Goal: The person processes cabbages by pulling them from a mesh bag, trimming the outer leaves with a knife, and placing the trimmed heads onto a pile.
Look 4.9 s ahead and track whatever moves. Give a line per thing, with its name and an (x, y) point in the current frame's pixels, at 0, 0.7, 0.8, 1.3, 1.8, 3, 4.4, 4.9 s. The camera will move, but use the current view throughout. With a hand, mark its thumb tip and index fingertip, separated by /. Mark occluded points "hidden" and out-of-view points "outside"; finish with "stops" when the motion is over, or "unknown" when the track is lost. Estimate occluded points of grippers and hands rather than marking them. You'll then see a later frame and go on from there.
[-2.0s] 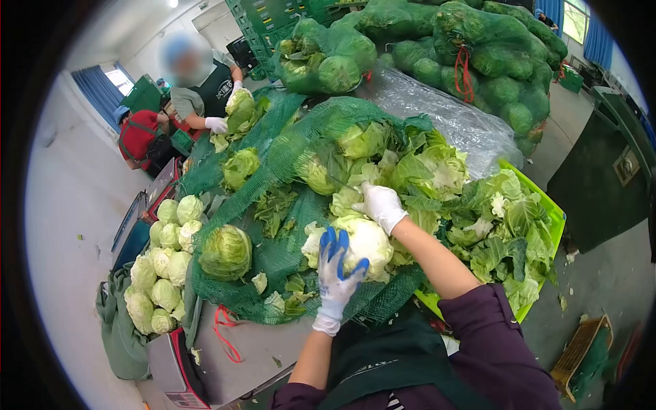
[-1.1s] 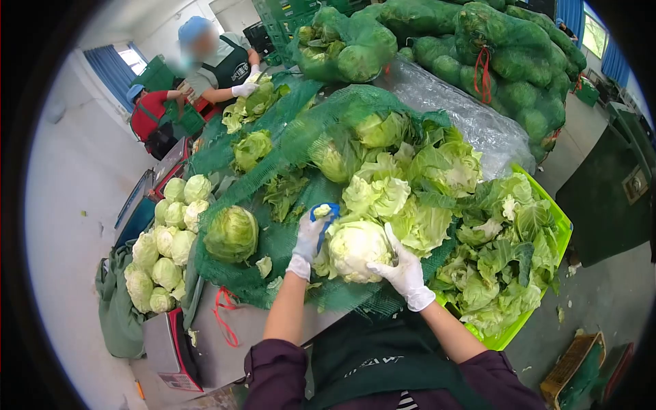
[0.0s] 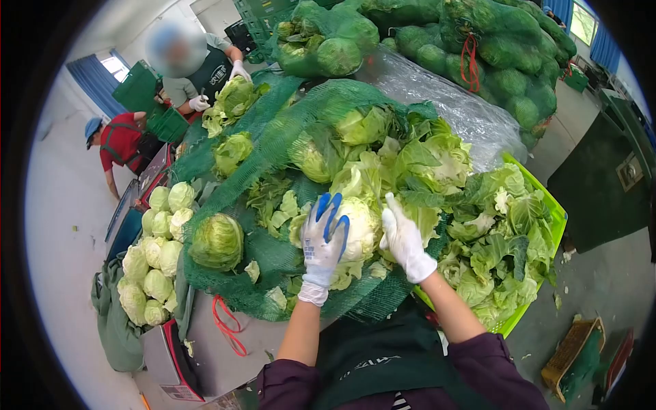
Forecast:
pale cabbage head: (351, 230) (349, 236) (349, 236) (336, 242) (319, 235) (315, 250) (319, 267) (308, 269)
trimming knife: hidden hidden hidden hidden (388, 222) (382, 181) hidden (317, 228)
left hand: (345, 222)/(338, 200) (337, 229)/(328, 209) (350, 216)/(336, 194) (327, 230)/(318, 209) (301, 214)/(301, 201) (299, 250)/(289, 224) (297, 268)/(288, 244) (314, 278)/(283, 252)
right hand: (380, 214)/(389, 198) (368, 200)/(379, 193) (371, 207)/(380, 204) (375, 202)/(396, 188) (371, 235)/(376, 236) (361, 199)/(369, 200) (350, 224)/(362, 225) (312, 252)/(314, 232)

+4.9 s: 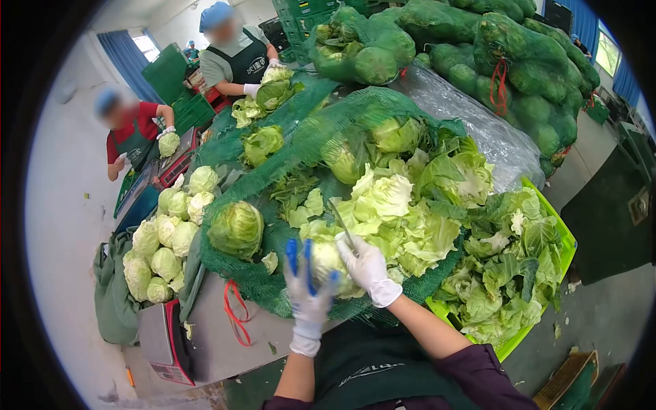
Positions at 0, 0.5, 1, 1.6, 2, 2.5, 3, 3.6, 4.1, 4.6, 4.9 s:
pale cabbage head: (330, 264) (332, 267) (297, 264) (294, 278) (298, 263) (334, 255) (337, 246) (296, 261) (281, 260) (222, 261) (161, 224)
trimming knife: (343, 227) (335, 225) (329, 224) (302, 233) (345, 234) hidden hidden (396, 191) (299, 252) (295, 236) (325, 230)
left hand: (337, 273)/(308, 244) (341, 285)/(307, 248) (274, 271)/(270, 245) (304, 287)/(275, 267) (336, 282)/(316, 255) (306, 253)/(307, 237) (346, 256)/(316, 228) (269, 275)/(288, 253) (260, 285)/(261, 262) (194, 291)/(216, 254) (144, 245)/(157, 219)
right hand: (336, 248)/(340, 229) (327, 246)/(342, 229) (339, 235)/(348, 237) (295, 252)/(298, 233) (333, 253)/(330, 252) (360, 249)/(364, 228) (361, 247)/(372, 227) (399, 199)/(391, 219) (293, 274)/(299, 249) (284, 268)/(285, 246) (322, 252)/(324, 245)

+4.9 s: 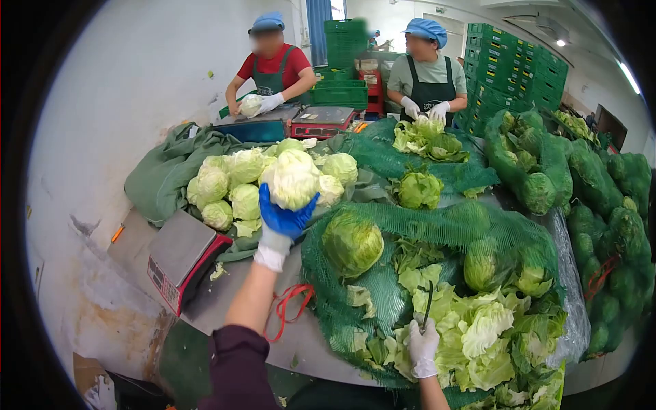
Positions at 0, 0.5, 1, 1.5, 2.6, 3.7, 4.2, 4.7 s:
pale cabbage head: (291, 179) (288, 163) (309, 161) stops
green cabbage head: (353, 243) (353, 243) (353, 243) (353, 243) (402, 319) (423, 319) (417, 336) (412, 321)
trimming knife: (427, 309) (426, 307) (423, 311) (436, 311) (452, 326) hidden hidden hidden
open green mesh bag: (434, 263) (434, 263) (434, 263) (432, 261) (449, 266) stops
left hand: (260, 184)/(290, 172) (271, 160)/(281, 159) (363, 322)/(363, 317) (395, 249)/(393, 245) (377, 329)/(386, 288) (428, 325)/(430, 279) (425, 350)/(436, 314) (438, 311)/(428, 282)
right hand: (411, 323)/(416, 318) (411, 322)/(413, 316) (409, 327)/(418, 317) (417, 327)/(417, 323) (424, 344)/(436, 326) (436, 352)/(442, 350) (432, 369)/(435, 368) (435, 334)/(434, 335)

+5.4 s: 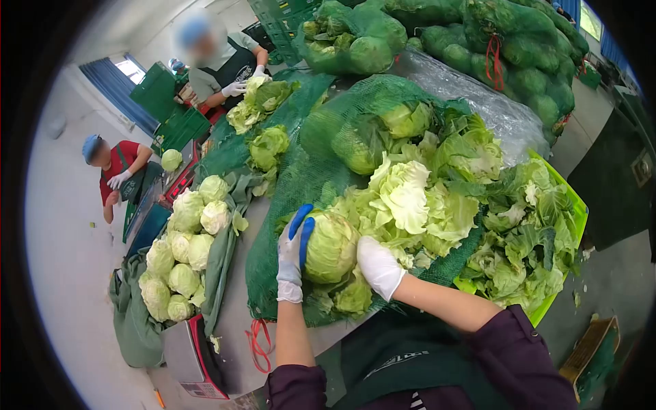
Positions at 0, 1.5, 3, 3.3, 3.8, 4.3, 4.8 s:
green cabbage head: (329, 246) (322, 249) (326, 257) (327, 247) (337, 246) (336, 255) (341, 255)
trimming knife: hidden (333, 177) hidden (341, 212) (345, 221) (341, 214) (336, 206)
left hand: (308, 219)/(307, 209) (304, 254)/(285, 238) (308, 267)/(288, 255) (307, 280)/(294, 267) (332, 240)/(313, 226) (324, 260)/(297, 249) (336, 263)/(312, 255)
right hand: (361, 248)/(362, 248) (339, 197)/(350, 195) (324, 211)/(351, 197) (333, 247)/(352, 214) (354, 229)/(363, 212) (343, 211)/(355, 195) (338, 195)/(349, 191)

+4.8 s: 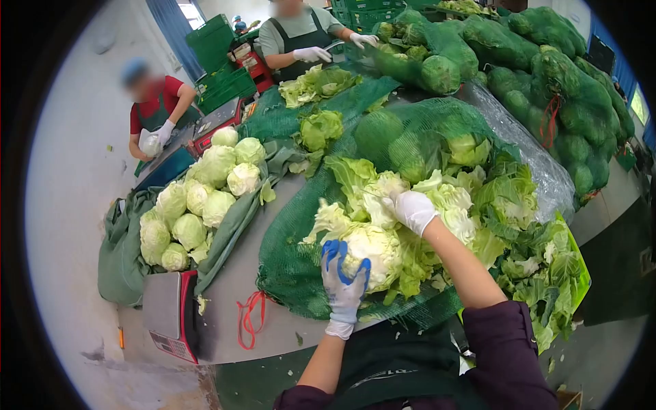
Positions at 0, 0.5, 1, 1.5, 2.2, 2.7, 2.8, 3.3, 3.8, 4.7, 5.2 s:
green cabbage head: (369, 256) (357, 247) (368, 241) (381, 244) (377, 247) (372, 255) (372, 251) (357, 256) (373, 255) (351, 264) (356, 239)
trimming knife: (381, 208) (380, 199) hidden hidden hidden (393, 212) (397, 212) (396, 217) (395, 221) (393, 219) (382, 210)
left hand: (364, 262)/(343, 248) (341, 269)/(337, 265) (358, 225)/(344, 208) (384, 237)/(367, 218) (379, 236)/(365, 217) (375, 231)/(372, 217) (378, 226)/(374, 216) (332, 236)/(330, 227) (371, 235)/(366, 220) (324, 254)/(324, 239) (352, 246)/(331, 226)
right hand: (382, 198)/(392, 198) (369, 223)/(372, 204) (390, 229)/(409, 204) (400, 200)/(411, 211) (396, 216)/(410, 214) (384, 238)/(413, 216) (385, 239)/(412, 217) (420, 241)/(432, 236) (396, 244)/(405, 242) (386, 241)/(392, 226) (371, 234)/(377, 210)

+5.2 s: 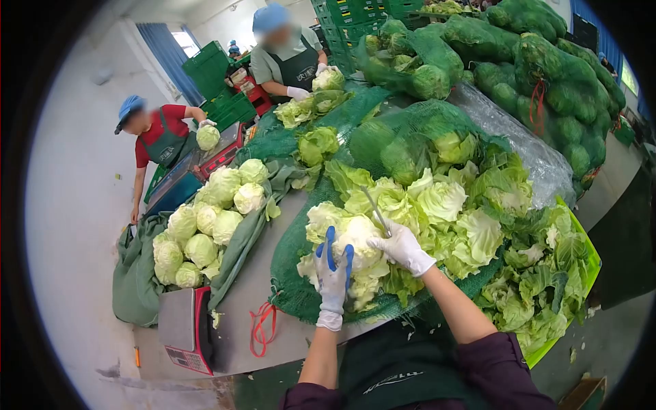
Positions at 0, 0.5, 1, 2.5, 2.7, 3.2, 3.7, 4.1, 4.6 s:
green cabbage head: (355, 242) (357, 249) (360, 242) (354, 266) (359, 269) (339, 260) (340, 251) stops
trimming knife: (377, 213) (360, 224) (397, 209) hidden hidden (352, 236) (344, 238) (338, 240) (351, 233)
left hand: (351, 249)/(330, 231) (367, 249)/(344, 230) (349, 252)/(335, 233) (375, 275)/(351, 238) (378, 284)/(354, 250) (338, 259)/(317, 232) (334, 232)/(322, 218) (340, 234)/(326, 224) (330, 232)/(323, 222)
right hand: (368, 236)/(373, 213) (371, 240)/(389, 217) (389, 226)/(397, 220) (356, 246)/(375, 237) (363, 240)/(379, 235) (354, 262)/(367, 260) (359, 246)/(374, 225) (345, 266)/(360, 235) (349, 253)/(371, 229)

